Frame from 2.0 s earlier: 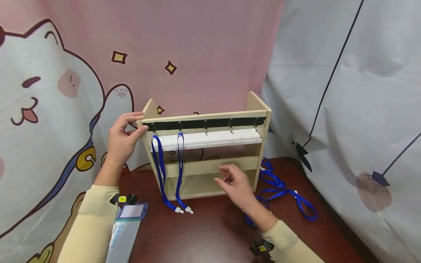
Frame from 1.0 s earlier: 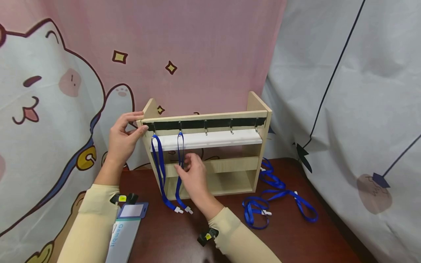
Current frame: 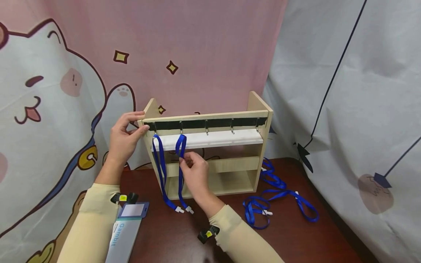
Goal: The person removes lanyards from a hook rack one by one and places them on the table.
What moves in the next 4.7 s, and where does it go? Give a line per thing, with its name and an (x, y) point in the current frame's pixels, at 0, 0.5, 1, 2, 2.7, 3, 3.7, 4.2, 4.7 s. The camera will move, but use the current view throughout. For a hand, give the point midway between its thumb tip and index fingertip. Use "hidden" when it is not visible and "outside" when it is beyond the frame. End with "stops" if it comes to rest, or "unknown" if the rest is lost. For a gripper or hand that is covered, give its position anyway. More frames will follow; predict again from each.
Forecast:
blue lanyard with white clip: (181, 174) (187, 169) (199, 165) (227, 176) (228, 183) (226, 190) (223, 200) (220, 207) (218, 210)
right hand: (185, 159) (189, 150) (201, 144) (230, 151) (233, 164) (232, 172) (232, 189) (229, 200) (227, 204)

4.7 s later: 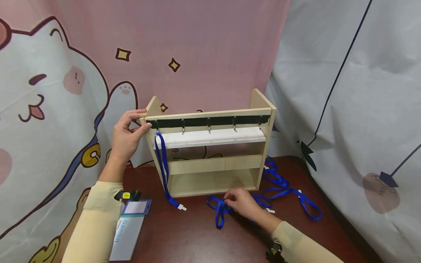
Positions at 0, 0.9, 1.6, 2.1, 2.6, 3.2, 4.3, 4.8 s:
blue lanyard with white clip: (164, 172) (164, 172) (164, 172) (163, 167) (161, 166) (160, 165) (159, 169) (175, 175)
right hand: (229, 203) (221, 194) (176, 171) (165, 164) (160, 162) (161, 163) (165, 152) (178, 155)

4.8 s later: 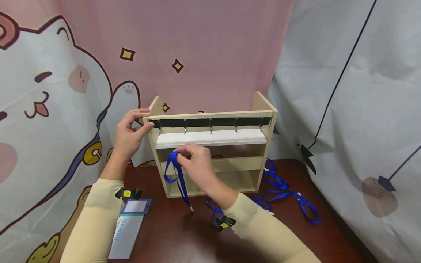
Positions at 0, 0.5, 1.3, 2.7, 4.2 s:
blue lanyard with white clip: (176, 174) (187, 178) (193, 184) (185, 210) (188, 221)
right hand: (180, 154) (191, 159) (199, 164) (195, 191) (196, 204)

